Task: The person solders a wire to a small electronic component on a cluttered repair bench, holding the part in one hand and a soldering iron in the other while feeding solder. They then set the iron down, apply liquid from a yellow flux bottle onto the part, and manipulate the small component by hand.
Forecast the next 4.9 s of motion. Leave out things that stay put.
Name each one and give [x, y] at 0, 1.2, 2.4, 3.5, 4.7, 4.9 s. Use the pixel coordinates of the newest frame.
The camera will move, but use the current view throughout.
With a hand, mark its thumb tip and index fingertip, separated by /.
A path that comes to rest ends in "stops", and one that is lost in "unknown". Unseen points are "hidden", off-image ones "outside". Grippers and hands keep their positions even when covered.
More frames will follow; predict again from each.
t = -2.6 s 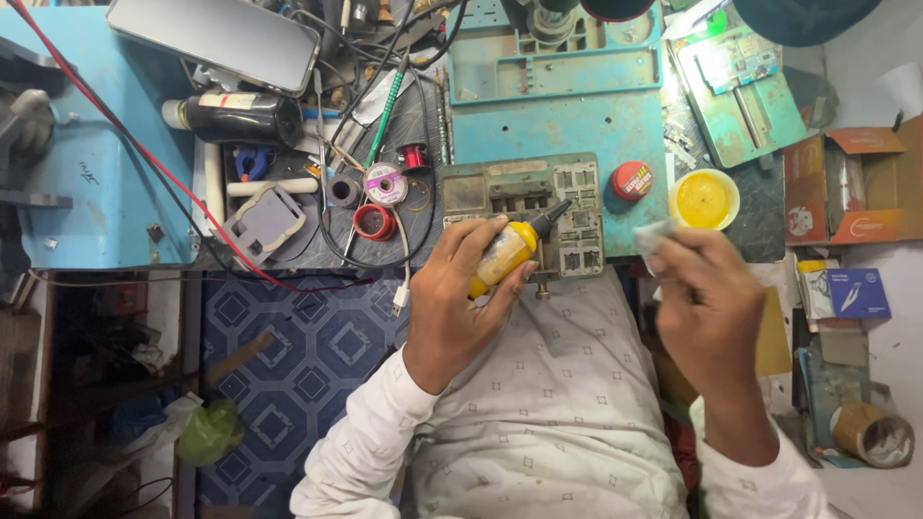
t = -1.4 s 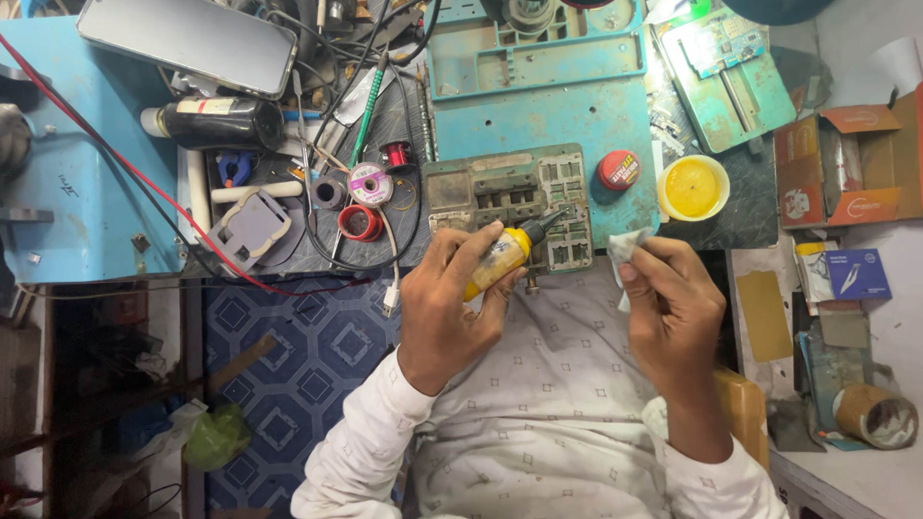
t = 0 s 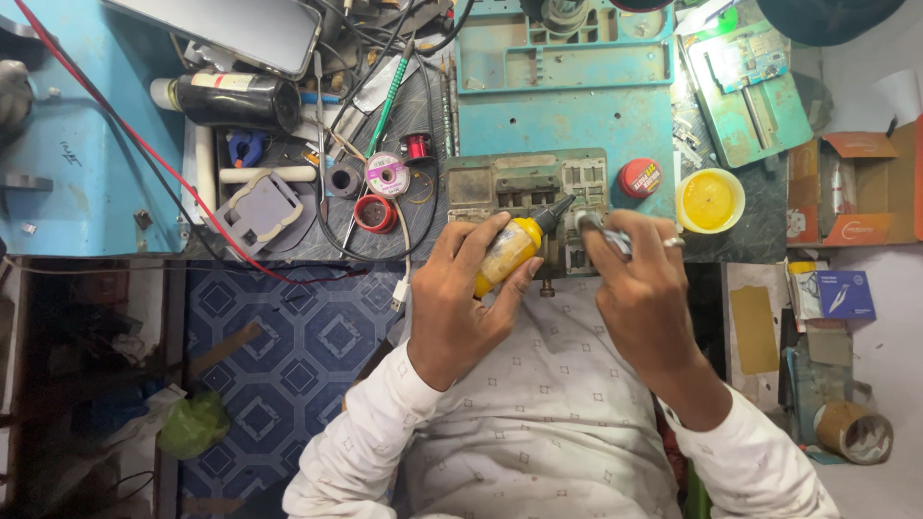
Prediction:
small white cleaning cloth: [609, 235] [653, 272] [620, 240] [617, 239] [615, 210] [612, 209]
left hand: [531, 264]/[504, 214] [536, 278]/[527, 223] [530, 262]/[503, 207] [530, 260]/[501, 208] [526, 254]/[493, 207] [525, 253]/[492, 207]
right hand: [614, 270]/[584, 222] [650, 274]/[657, 261] [622, 264]/[596, 221] [613, 264]/[590, 224] [600, 224]/[595, 202] [607, 222]/[592, 209]

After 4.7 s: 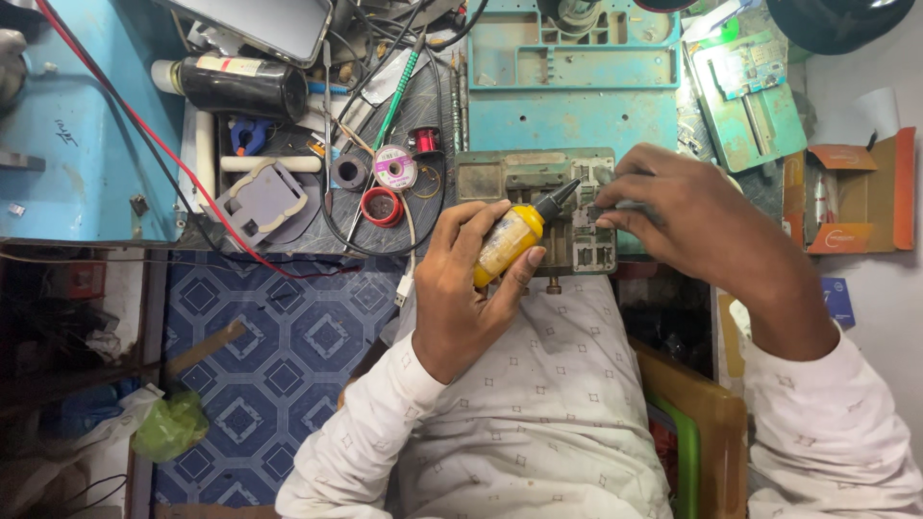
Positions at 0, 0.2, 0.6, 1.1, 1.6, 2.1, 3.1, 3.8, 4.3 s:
small white cleaning cloth: [620, 211] [617, 210] [615, 198] [630, 204] [621, 204] [635, 218] [632, 203] [642, 218] [611, 259]
right hand: [605, 224]/[601, 202] [611, 222]/[597, 209] [618, 207]/[604, 201] [613, 223]/[604, 207] [618, 216]/[606, 205] [606, 232]/[599, 213] [601, 228]/[610, 206] [634, 260]/[624, 232] [619, 286]/[591, 256]

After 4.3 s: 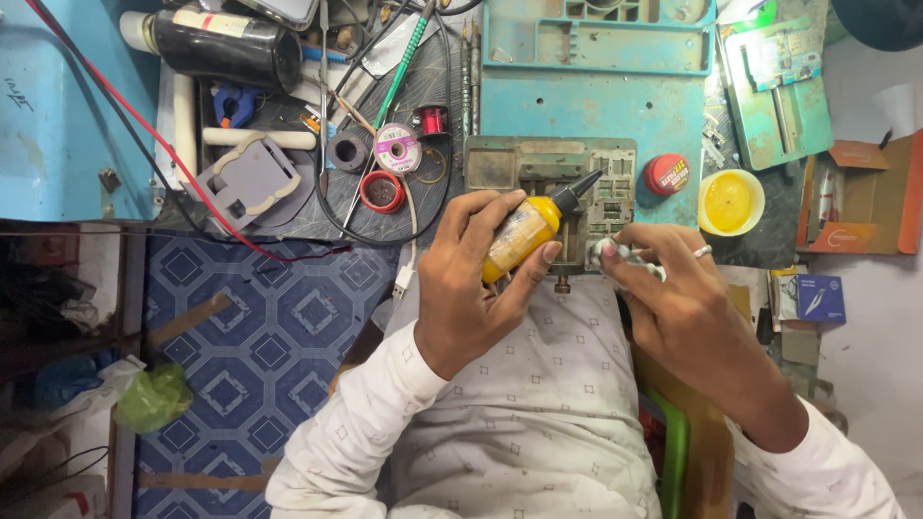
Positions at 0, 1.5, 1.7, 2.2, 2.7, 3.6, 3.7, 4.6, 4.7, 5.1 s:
yellow flux bottle with black nozzle: [525, 232] [524, 234] [521, 235] [525, 242] [536, 283] [533, 288] [533, 274] [519, 240] stops
small white cleaning cloth: [623, 255] [649, 218] [638, 188] [674, 206] [615, 287] [621, 291] [651, 255] [643, 213] [642, 215] [647, 222]
left hand: [550, 246]/[518, 192] [549, 246]/[516, 194] [548, 245]/[515, 193] [549, 255]/[524, 200] [524, 297]/[543, 251] [541, 305]/[536, 251] [549, 295]/[529, 236] [545, 263]/[513, 206] stops
right hand: [629, 284]/[604, 252] [648, 216]/[649, 216] [632, 178]/[626, 167] [664, 190]/[673, 173] [637, 258]/[632, 235] [644, 257]/[643, 235] [660, 229]/[663, 210] [636, 234]/[616, 189] stops

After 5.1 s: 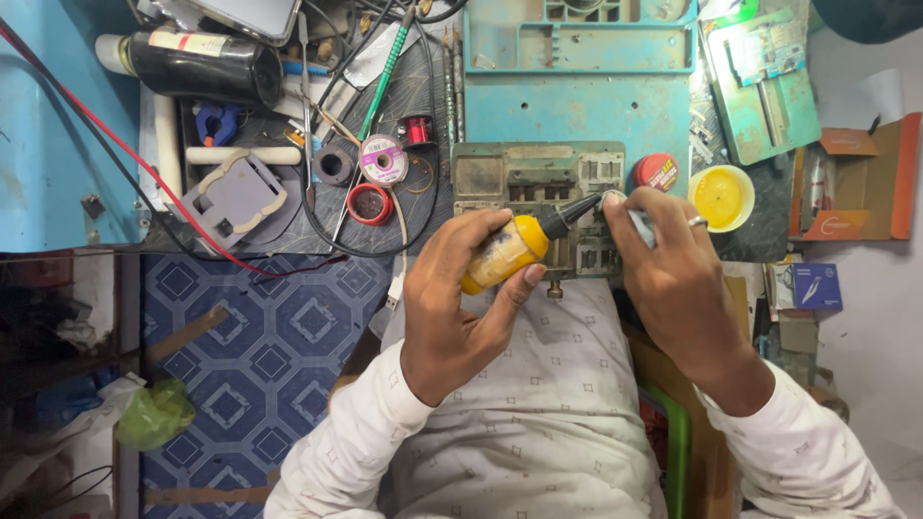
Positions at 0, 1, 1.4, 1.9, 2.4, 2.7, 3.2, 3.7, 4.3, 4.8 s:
yellow flux bottle with black nozzle: [511, 249] [408, 194] [424, 198] [424, 215] [401, 169] stops
small white cleaning cloth: [637, 223] [644, 230] [665, 220] [672, 221] [609, 311] [600, 302] [572, 366] [564, 324] [565, 336] [594, 342]
small black chip: [610, 194] [610, 194] [610, 194] [615, 228] [619, 262] [611, 255] [566, 310] [556, 316] [553, 334] [557, 339]
left hand: [538, 268]/[504, 214] [446, 209]/[397, 167] [451, 213]/[412, 170] [451, 239]/[411, 189] [474, 258]/[334, 215] [457, 244]/[355, 220] [559, 334]/[569, 298] [546, 321]/[557, 291] [545, 335]/[562, 314] [542, 343]/[559, 318]
right hand: [630, 238]/[605, 192] [643, 231]/[629, 214] [638, 197]/[645, 181] [630, 197]/[645, 196] [641, 262]/[617, 252] [627, 252]/[607, 238] [582, 311]/[558, 306] [575, 323]/[592, 311] [572, 313]/[569, 329] [585, 331]/[591, 341]

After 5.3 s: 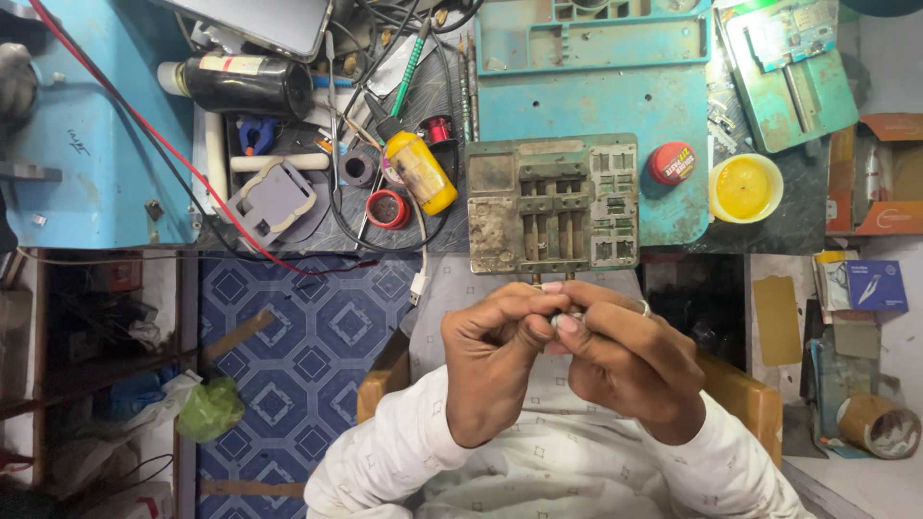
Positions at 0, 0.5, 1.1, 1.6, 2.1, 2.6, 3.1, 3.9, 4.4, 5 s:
small white cleaning cloth: [568, 323] [572, 319] [580, 308] [661, 179] [751, 37] stops
small black chip: [555, 317] [531, 308] [502, 296] [493, 282] [502, 290] [505, 293] [528, 290] [533, 302] [556, 305] [570, 334]
left hand: [547, 325]/[560, 303] [541, 326]/[558, 307] [484, 306]/[506, 277] [481, 302]/[480, 260] [499, 315]/[496, 265] [493, 309]/[493, 266] [509, 300]/[523, 262] [508, 308]/[535, 284] [534, 303]/[571, 289] [549, 335]/[579, 318]
right hand: [560, 316]/[568, 321] [556, 320]/[561, 316] [583, 279]/[609, 277] [686, 131]/[692, 114] [738, 144]/[750, 134] [747, 106]/[763, 98] [739, 136]/[751, 133] [733, 133]/[760, 131] [740, 284]/[755, 261] [598, 333]/[610, 315]

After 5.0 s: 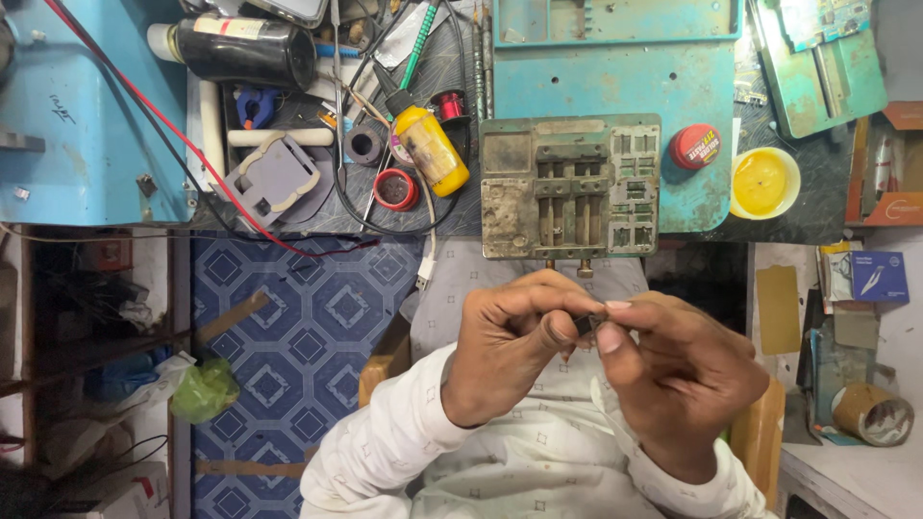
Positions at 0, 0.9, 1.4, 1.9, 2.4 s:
small black chip: [586, 324] [584, 327] [584, 329] [585, 329] [593, 302]
right hand: [613, 323]/[627, 305] [609, 327]/[621, 313] [603, 334]/[615, 316] [602, 338]/[614, 324] [601, 309]/[622, 295]

